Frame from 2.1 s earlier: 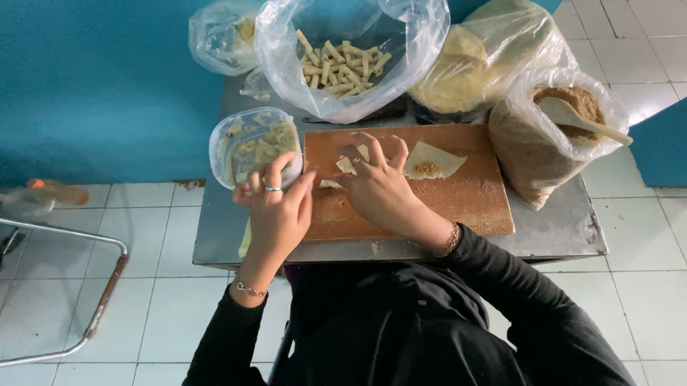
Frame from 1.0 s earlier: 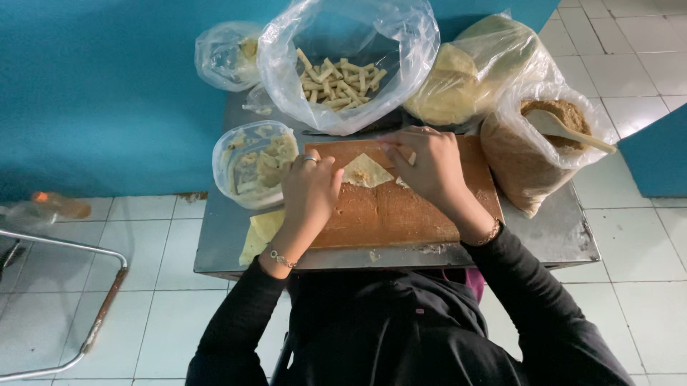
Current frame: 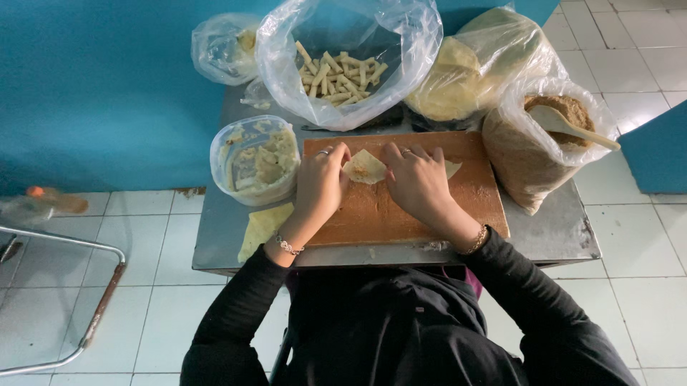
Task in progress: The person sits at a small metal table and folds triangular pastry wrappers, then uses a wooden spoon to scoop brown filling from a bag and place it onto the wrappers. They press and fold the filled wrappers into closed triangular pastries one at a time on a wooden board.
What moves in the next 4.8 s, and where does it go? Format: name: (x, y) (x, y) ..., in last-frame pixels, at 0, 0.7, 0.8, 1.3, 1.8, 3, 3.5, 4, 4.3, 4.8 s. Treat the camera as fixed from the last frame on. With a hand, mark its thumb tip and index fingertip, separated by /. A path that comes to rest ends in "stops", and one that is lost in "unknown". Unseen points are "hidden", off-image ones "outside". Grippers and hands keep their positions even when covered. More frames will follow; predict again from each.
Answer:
left hand: (340, 169)/(345, 159) (356, 165)/(365, 148) (360, 168)/(368, 149) (354, 171)/(365, 158) (360, 177)/(360, 170) (356, 168)/(350, 167) (351, 168)/(353, 166) (354, 171)/(353, 167) (351, 172)/(352, 167) (351, 166)/(351, 166)
right hand: (388, 173)/(387, 157) (372, 168)/(370, 137) (372, 167)/(370, 136) (379, 167)/(372, 137) (377, 178)/(370, 144) (373, 169)/(372, 161) (373, 172)/(369, 165) (370, 175)/(370, 171) (366, 173)/(371, 170) (365, 172)/(369, 162)

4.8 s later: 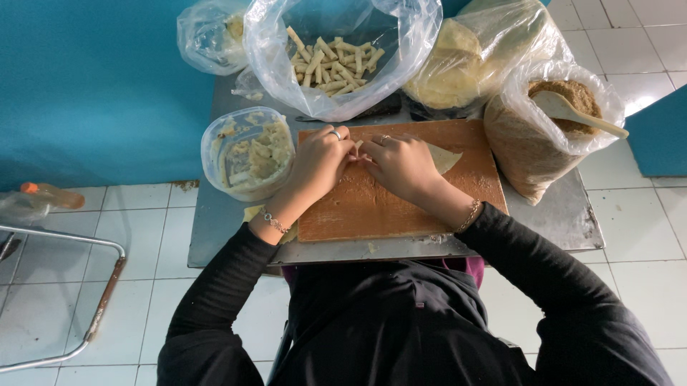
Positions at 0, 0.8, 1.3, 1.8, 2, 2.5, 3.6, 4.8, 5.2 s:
triangular pastry wrapper with brown filling: (441, 159) (441, 159) (441, 159) (441, 159) (441, 159) (441, 159) hidden (425, 158) (427, 158)
left hand: (349, 156)/(349, 157) (349, 153)/(349, 151) (345, 150)/(344, 149) (348, 149)/(346, 149) (343, 153)/(346, 148) (343, 148)/(348, 136) (329, 176)/(334, 165) (396, 167)/(395, 165) (413, 159)/(416, 149)
right hand: (363, 162)/(367, 152) (366, 160)/(368, 150) (366, 155)/(365, 152) (369, 154)/(366, 149) (371, 153)/(364, 144) (371, 156)/(362, 138) (360, 143)/(359, 134) (448, 160)/(461, 156) (440, 160)/(447, 137)

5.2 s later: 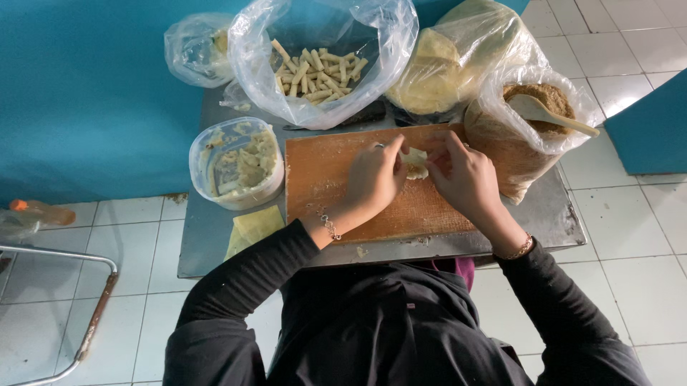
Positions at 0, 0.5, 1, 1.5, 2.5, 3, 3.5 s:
triangular pastry wrapper with brown filling: (414, 163) (413, 165) (407, 161) (405, 161) (406, 160) (406, 159) (400, 154)
left hand: (401, 164)/(403, 154) (403, 169)/(410, 150) (403, 173)/(401, 172) (407, 184)/(401, 169) (400, 164)/(394, 161) (394, 172)/(396, 172) (399, 166)/(394, 162)
right hand: (428, 164)/(433, 142) (423, 164)/(427, 135) (417, 176)/(419, 141) (419, 175)/(407, 150) (418, 161)/(413, 157) (422, 170)/(418, 158) (411, 169)/(409, 158)

